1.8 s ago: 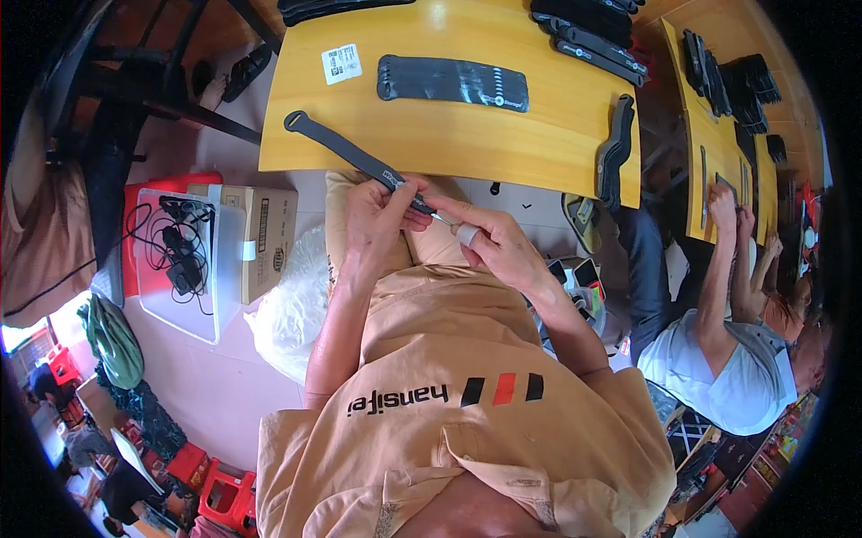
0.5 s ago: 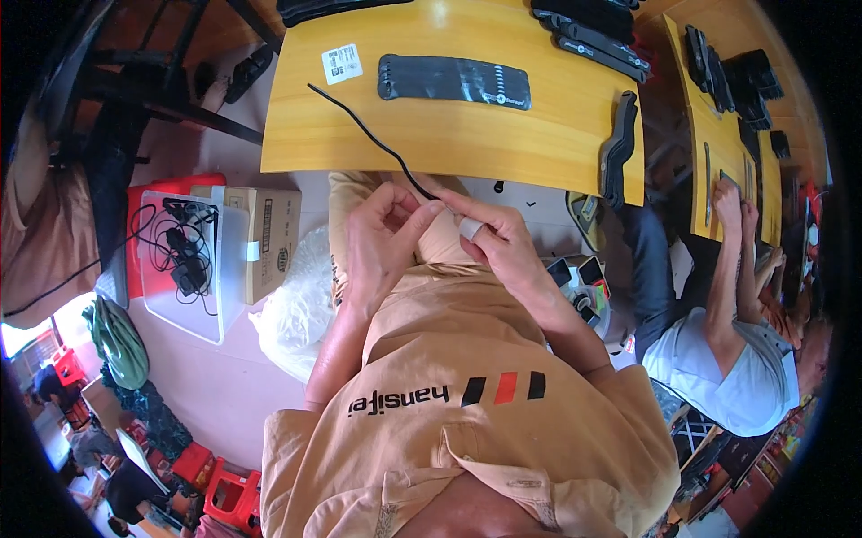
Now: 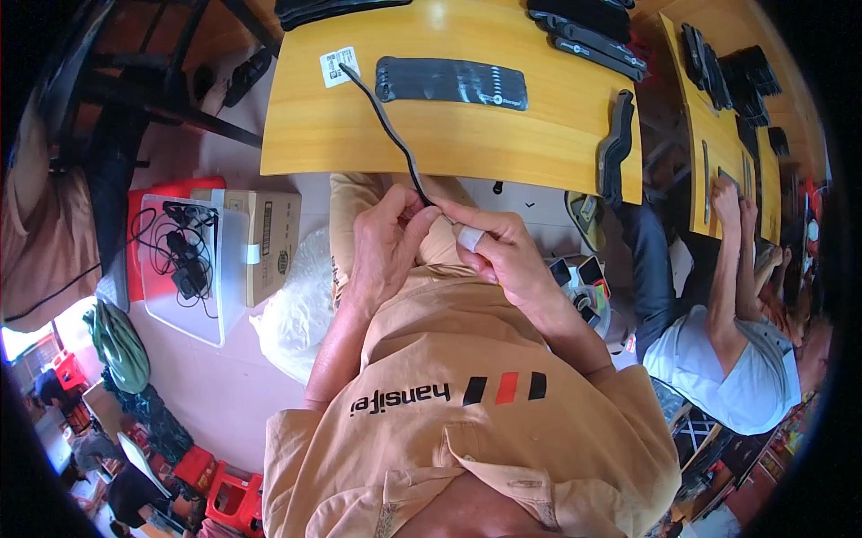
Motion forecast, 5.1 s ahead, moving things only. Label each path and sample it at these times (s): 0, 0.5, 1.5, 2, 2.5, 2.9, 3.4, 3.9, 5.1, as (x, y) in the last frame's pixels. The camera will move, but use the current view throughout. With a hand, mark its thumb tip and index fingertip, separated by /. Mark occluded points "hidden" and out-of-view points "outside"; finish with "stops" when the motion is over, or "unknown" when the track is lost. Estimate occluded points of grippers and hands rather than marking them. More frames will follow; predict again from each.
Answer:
black hook-and-loop strap: (387, 126) (414, 123) (412, 137) (435, 148) (425, 141) (441, 148) (437, 154) (440, 158) (449, 212)
black hook-and-loop strap: (389, 126) (417, 123) (414, 137) (437, 148) (428, 141) (442, 148) (438, 154) (441, 158) (453, 214)
yellow-handled screwdriver: hidden hidden (474, 226) (469, 250) (474, 219) (478, 193) (474, 195) hidden (476, 186)
left hand: (432, 207)/(419, 212) (425, 205)/(423, 210) (413, 214)/(417, 224) (425, 255)/(422, 262) (436, 212)/(436, 227) (446, 206)/(442, 223) (441, 204)/(436, 223) (435, 206)/(440, 232) (439, 201)/(430, 232)
right hand: (460, 233)/(434, 200) (459, 235)/(436, 202) (439, 233)/(443, 221) (447, 267)/(451, 263) (456, 227)/(464, 228) (465, 213)/(465, 232) (459, 204)/(464, 225) (451, 222)/(461, 236) (461, 204)/(461, 227)

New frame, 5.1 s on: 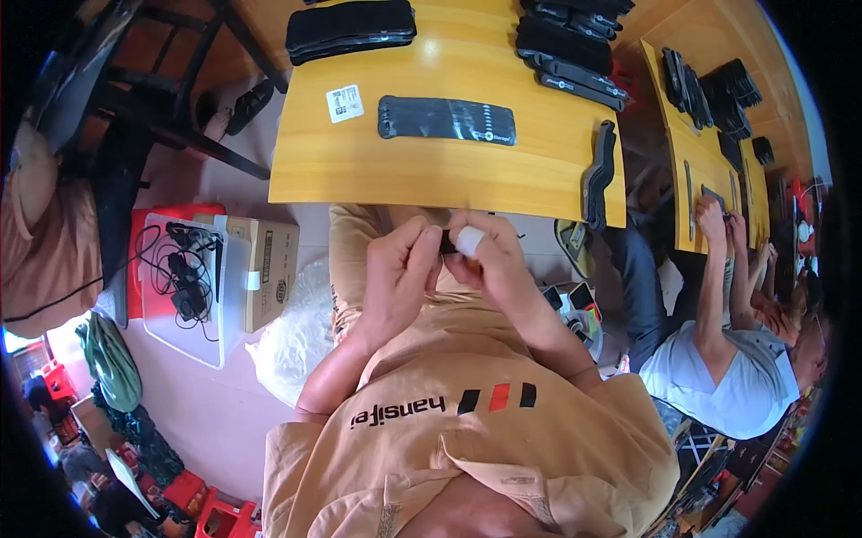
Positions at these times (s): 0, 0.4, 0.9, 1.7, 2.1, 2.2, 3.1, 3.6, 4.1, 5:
black hook-and-loop strap: (446, 239) (386, 191) (138, 215) (313, 143) stops
black hook-and-loop strap: (450, 241) (473, 178) (679, 191) (572, 179) (490, 155) (423, 173) (433, 213) (444, 167) (448, 150) (446, 142)
yellow-handled screwdriver: (470, 215) (530, 235) (677, 219) (633, 218) (569, 239) (552, 244) (539, 228) (545, 173) (548, 163) (533, 149)
left hand: (437, 229)/(429, 257) (296, 193)/(293, 229) (123, 231)/(138, 235) (273, 192)/(302, 207) (354, 214)/(389, 239) (411, 213)/(444, 238) (400, 193)/(412, 195) (370, 153)/(382, 150) (377, 142)/(379, 138) (383, 134)/(377, 135)
right hand: (457, 231)/(457, 252) (562, 168)/(562, 198) (726, 192)/(712, 217) (673, 186)/(651, 191) (535, 242)/(547, 237) (505, 263)/(512, 256) (506, 230)/(507, 221) (518, 176)/(516, 172) (522, 160)/(518, 157) (516, 148)/(513, 143)

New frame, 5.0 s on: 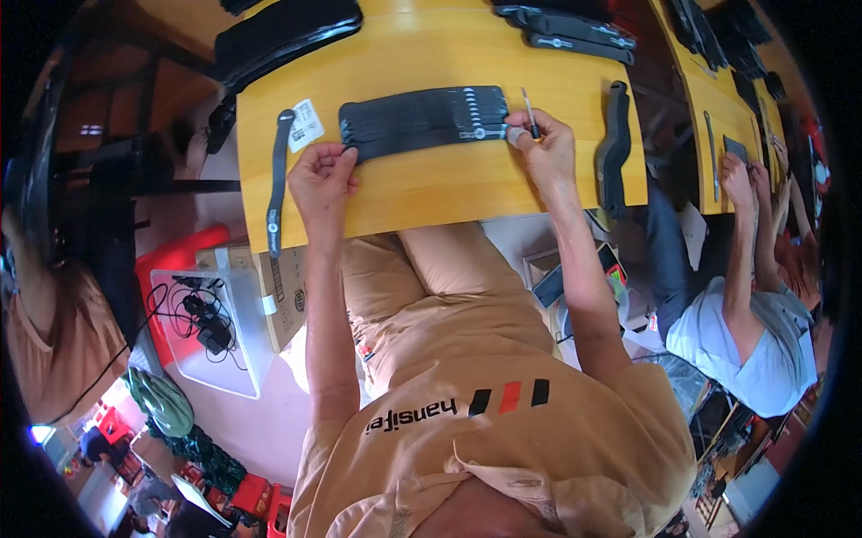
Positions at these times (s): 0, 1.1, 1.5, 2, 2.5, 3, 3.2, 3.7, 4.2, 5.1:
black hook-and-loop strap: (279, 179) (279, 179) (279, 179) (279, 179) (279, 179) (279, 179) (272, 215) (283, 196) (349, 228) (429, 194)
yellow-handled screwdriver: (533, 128) (530, 129) (530, 128) (526, 127) (525, 120) (520, 113) (519, 110) (549, 168) (465, 233) (551, 197)
left hand: (353, 148)/(347, 150) (352, 150)/(344, 153) (351, 148)/(344, 152) (352, 146)/(342, 151) (351, 141)/(342, 147) (342, 135)/(335, 138) (304, 143)/(301, 147) (288, 199)/(281, 199) (386, 241)/(383, 222) (336, 199)/(342, 188)
right hand: (512, 129)/(508, 123) (513, 130)/(508, 123) (514, 128)/(510, 123) (512, 128)/(510, 124) (514, 121)/(511, 119) (507, 109)/(503, 111) (505, 106)/(501, 108) (526, 168)/(519, 164) (435, 238)/(427, 226) (519, 190)/(511, 186)

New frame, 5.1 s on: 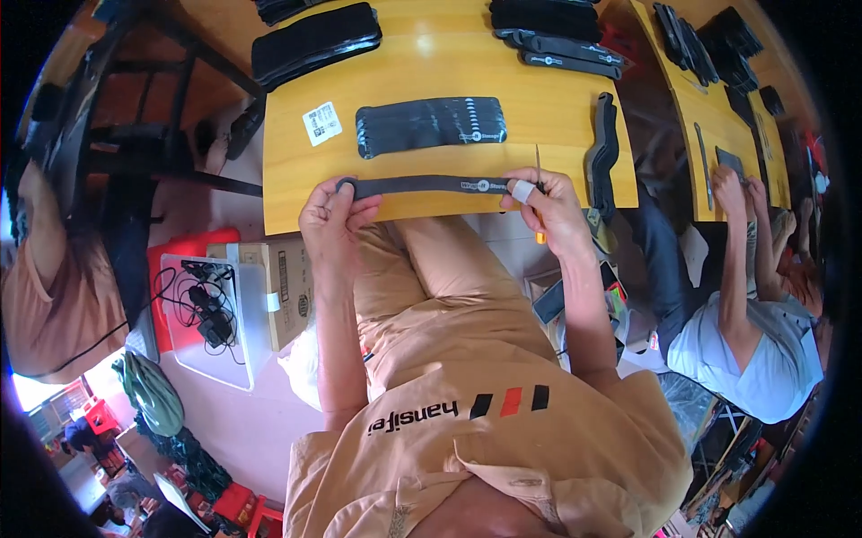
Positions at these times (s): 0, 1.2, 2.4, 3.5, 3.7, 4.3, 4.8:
black hook-and-loop strap: (428, 183) (431, 144) (429, 149) (427, 149) hidden hidden hidden
yellow-handled screwdriver: (540, 191) (527, 139) (524, 137) (556, 112) (503, 96) (462, 83) (538, 98)
left hand: (346, 185)/(352, 177) (364, 151)/(359, 151) (361, 149)/(356, 153) (332, 134)/(325, 128) (395, 110)/(376, 80) unknown
right hand: (511, 185)/(503, 181) (502, 143)/(504, 142) (501, 142)/(504, 141) (534, 112)/(535, 113) (470, 75)/(469, 69) (446, 87)/(445, 78) (525, 97)/(525, 83)

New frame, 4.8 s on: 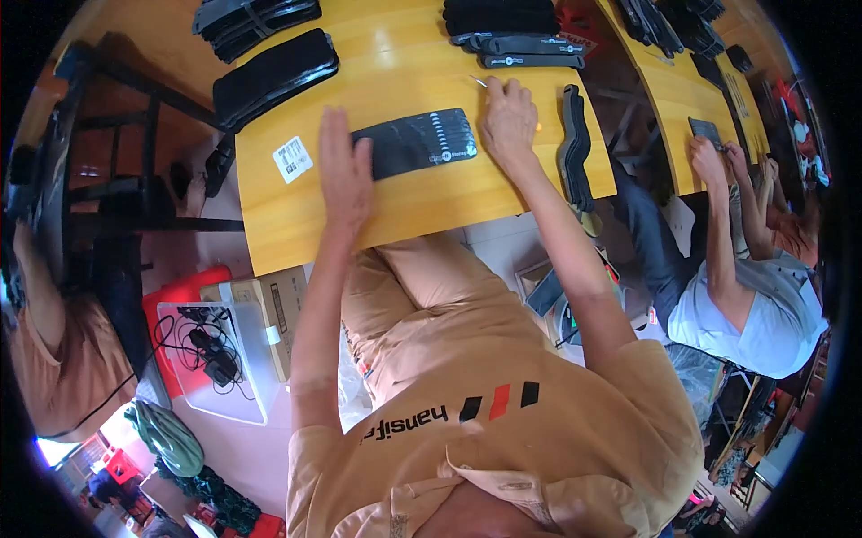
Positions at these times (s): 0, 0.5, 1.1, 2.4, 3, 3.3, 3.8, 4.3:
sheet of overlapping black straps: (407, 144) (401, 144) (405, 145) (335, 206) (383, 230) (392, 237) (378, 263) (319, 164)
left hand: (365, 141)/(342, 114) (314, 133)/(313, 154) (342, 127)/(331, 146) (253, 243)/(279, 243) (326, 263)/(328, 248) (322, 272)/(329, 247) (359, 243)/(363, 222) (267, 172)/(268, 164)
right hand: (493, 102)/(493, 88) (504, 112)/(503, 96) (503, 113)/(501, 103) (495, 129)/(495, 104) (456, 169)/(438, 172) (475, 167)/(460, 171) (399, 186)/(378, 177) (401, 158)/(393, 165)

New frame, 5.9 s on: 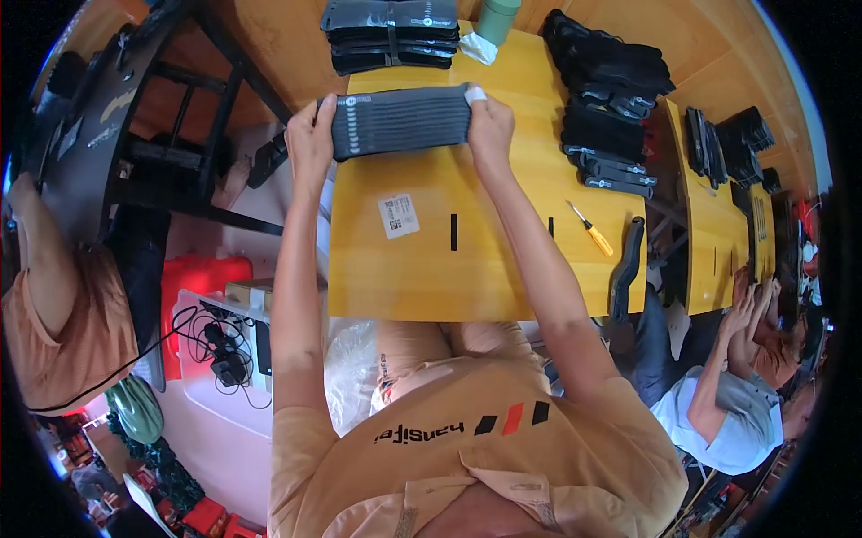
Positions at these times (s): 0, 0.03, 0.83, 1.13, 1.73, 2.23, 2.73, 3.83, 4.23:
left hand: (330, 105)/(331, 117) (329, 96)/(328, 108) (339, 97)/(333, 106) (338, 100)/(330, 115) (333, 100)/(320, 119) (391, 89)/(378, 69) (406, 111)/(396, 90) (374, 117)/(350, 99) (375, 118)/(356, 102)
right hand: (475, 92)/(463, 113) (469, 84)/(460, 105) (454, 90)/(460, 104) (454, 90)/(459, 103) (453, 94)/(456, 107) (452, 95)/(455, 109) (454, 94)/(456, 111) (413, 110)/(418, 101) (414, 111)/(421, 102)

